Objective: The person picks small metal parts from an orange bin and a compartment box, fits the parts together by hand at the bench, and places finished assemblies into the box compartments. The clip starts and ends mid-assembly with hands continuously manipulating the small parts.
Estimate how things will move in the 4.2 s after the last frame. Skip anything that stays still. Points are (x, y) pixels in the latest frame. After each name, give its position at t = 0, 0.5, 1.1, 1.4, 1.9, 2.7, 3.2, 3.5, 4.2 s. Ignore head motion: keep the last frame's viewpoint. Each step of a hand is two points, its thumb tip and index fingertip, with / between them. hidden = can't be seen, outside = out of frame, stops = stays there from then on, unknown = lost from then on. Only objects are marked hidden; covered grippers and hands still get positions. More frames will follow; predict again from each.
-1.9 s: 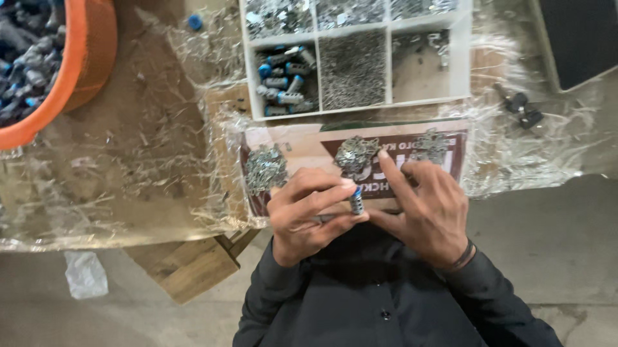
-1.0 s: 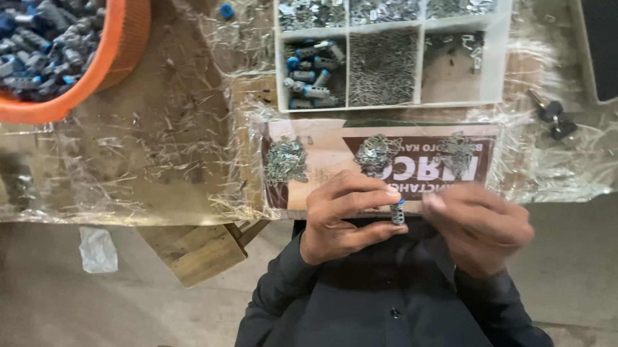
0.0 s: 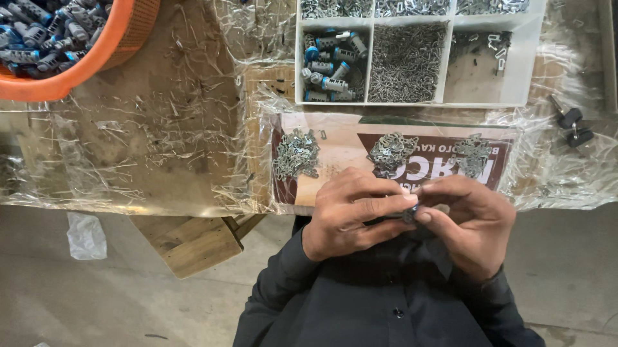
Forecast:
grey lock cylinder with blue cap: (410, 213) (410, 212) (407, 214) (408, 211) (406, 208) (389, 177) (393, 176) stops
left hand: (407, 226)/(411, 200) (406, 225)/(410, 198) (405, 227)/(406, 198) (404, 225)/(408, 198) (404, 225)/(404, 193) (393, 191)/(379, 158) (399, 194)/(384, 161) (396, 189)/(379, 162) (401, 193)/(386, 170)
right hand: (423, 211)/(429, 191) (420, 205)/(428, 197) (419, 212)/(435, 203) (416, 206)/(428, 202) (453, 207)/(461, 210) (411, 55)/(419, 54) (426, 68)/(432, 65) (441, 142)/(445, 150) (403, 178)/(412, 175)

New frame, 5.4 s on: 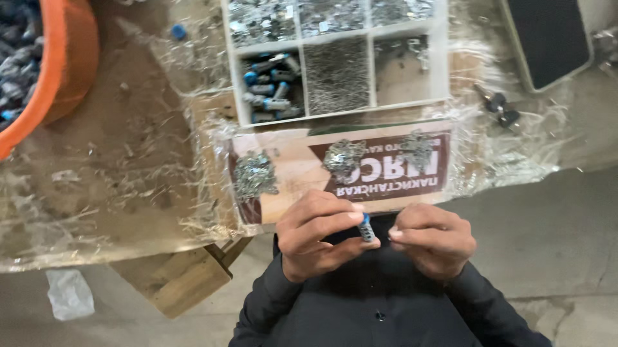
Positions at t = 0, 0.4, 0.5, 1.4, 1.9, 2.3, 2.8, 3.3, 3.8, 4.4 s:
grey lock cylinder with blue cap: (366, 228) (370, 237) (375, 239) (372, 225) (250, 231) (309, 222) (342, 216) (349, 216) (346, 213) (351, 217)
left hand: (375, 241)/(358, 215) (375, 252)/(362, 222) (372, 248)/(363, 222) (376, 234)/(368, 213) (272, 238)/(232, 223) (322, 236)/(297, 210) (349, 228)/(333, 203) (354, 226)/(341, 204) (350, 224)/(339, 203) (361, 229)/(345, 206)
right hand: (389, 233)/(390, 227) (386, 258)/(383, 248) (390, 245)/(389, 231) (386, 229)/(384, 205) (276, 220)/(279, 158) (346, 234)/(339, 225) (358, 220)/(366, 217) (362, 215)/(365, 209) (356, 216)/(360, 212) (394, 208)/(407, 184)

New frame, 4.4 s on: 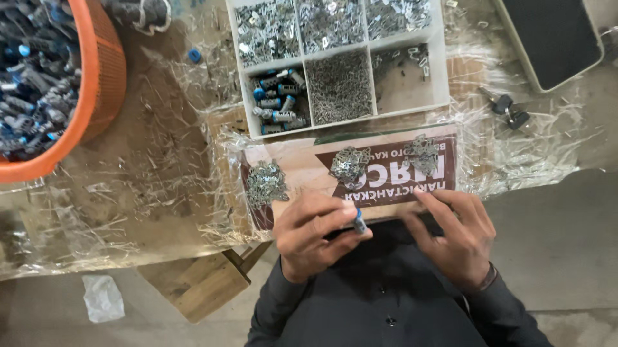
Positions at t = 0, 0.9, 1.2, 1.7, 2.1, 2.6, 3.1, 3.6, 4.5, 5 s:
grey lock cylinder with blue cap: (359, 222) (371, 219) (372, 219) (382, 220) (384, 224) (368, 221) (333, 208) (346, 218) (378, 230) (385, 236)
left hand: (371, 234)/(352, 211) (379, 233)/(365, 210) (379, 232)/(366, 210) (387, 235)/(375, 209) (385, 233)/(376, 208) (375, 235)/(358, 209) (345, 221)/(323, 197) (360, 231)/(339, 206) (378, 242)/(370, 215) (381, 244)/(383, 224)
right hand: (405, 213)/(417, 189) (383, 218)/(412, 166) (405, 222)/(395, 209) (413, 216)/(422, 209) (391, 222)/(401, 216) (416, 217)/(428, 202) (396, 202)/(409, 182) (396, 230)/(385, 219) (398, 240)/(404, 234) (397, 244)/(402, 220)

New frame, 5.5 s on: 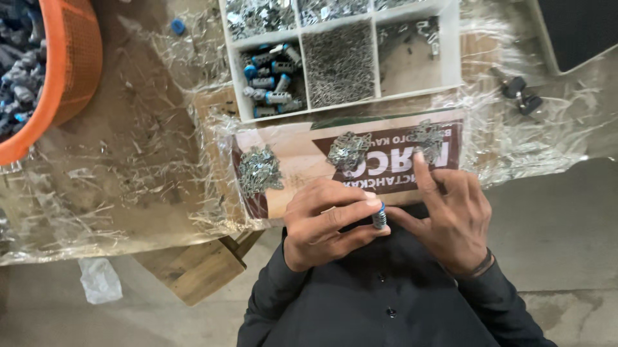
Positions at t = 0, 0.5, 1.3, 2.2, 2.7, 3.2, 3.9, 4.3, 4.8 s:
grey lock cylinder with blue cap: (380, 216) (395, 224) (387, 222) (377, 191) (381, 185) (377, 185) (373, 193) (378, 198) (372, 198)
pair of black-headed keys: (519, 93) (519, 93) (519, 93) (514, 95) (500, 103) (413, 186) (391, 184) (403, 183) (378, 205)
left hand: (386, 230)/(374, 203) (393, 240)/(389, 208) (387, 234)/(378, 206) (369, 202)/(372, 187) (373, 191)/(376, 177) (375, 192)/(376, 175) (370, 193)/(369, 179) (375, 202)/(368, 192) (371, 208)/(359, 199)
right hand: (393, 208)/(420, 160) (407, 239)/(408, 231) (402, 229)/(403, 223) (506, 110)/(530, 97) (513, 112)/(515, 102) (424, 179)/(428, 168) (403, 171)/(406, 166) (430, 161)/(425, 155) (405, 180)/(399, 169)

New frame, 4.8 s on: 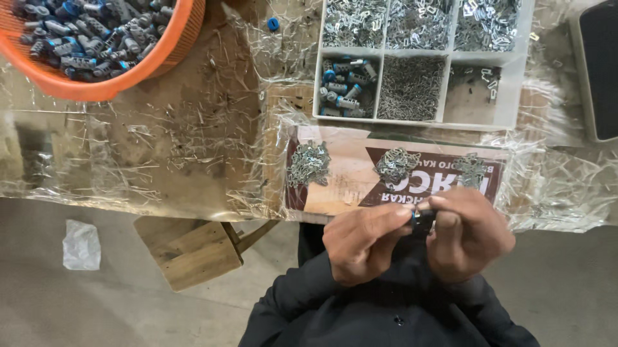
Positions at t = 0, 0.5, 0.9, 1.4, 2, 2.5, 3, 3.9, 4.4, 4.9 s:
grey lock cylinder with blue cap: (412, 216) (411, 209) (394, 197) hidden hidden hidden hidden hidden hidden hidden
pair of black-headed keys: (424, 221) (428, 209) (417, 199) hidden hidden hidden hidden hidden hidden hidden
pair of black-headed keys: hidden hidden hidden hidden hidden hidden (561, 176) (545, 156) stops
left hand: (407, 225)/(403, 213) (407, 220)/(406, 204) (385, 205)/(388, 192) (350, 176)/(342, 159) (339, 175)/(332, 158) (480, 317)/(497, 312) (530, 295)/(596, 274) (347, 92)/(345, 74) (348, 86)/(353, 70) (360, 98)/(363, 78)
right hand: (447, 206)/(440, 196) (433, 205)/(432, 194) (416, 202)/(415, 188) (478, 137)/(469, 110) outside outside (522, 165)/(540, 162) (463, 197)/(473, 187) (415, 177)/(428, 161) (401, 166)/(412, 145)

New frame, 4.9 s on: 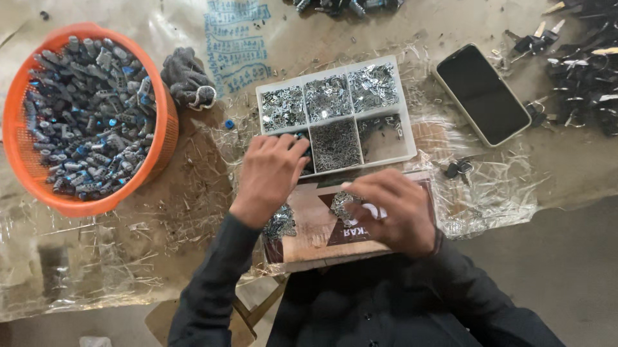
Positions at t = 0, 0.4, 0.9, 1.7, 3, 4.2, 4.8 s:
grey lock cylinder with blue cap: hidden hidden (351, 199) (358, 189) (331, 142) (335, 147) (332, 140)
left hand: (306, 161)/(304, 146) (299, 161)/(303, 144) (346, 209)/(344, 199) (356, 204)/(352, 180) (335, 151)/(321, 130) (342, 154)/(326, 135) (336, 151)/(324, 127)
right hand: (347, 206)/(348, 187) (362, 210)/(364, 195) (360, 208)/(354, 185) (369, 189)/(369, 162) (348, 138)/(344, 133) (351, 146)/(353, 141) (348, 126)/(350, 120)

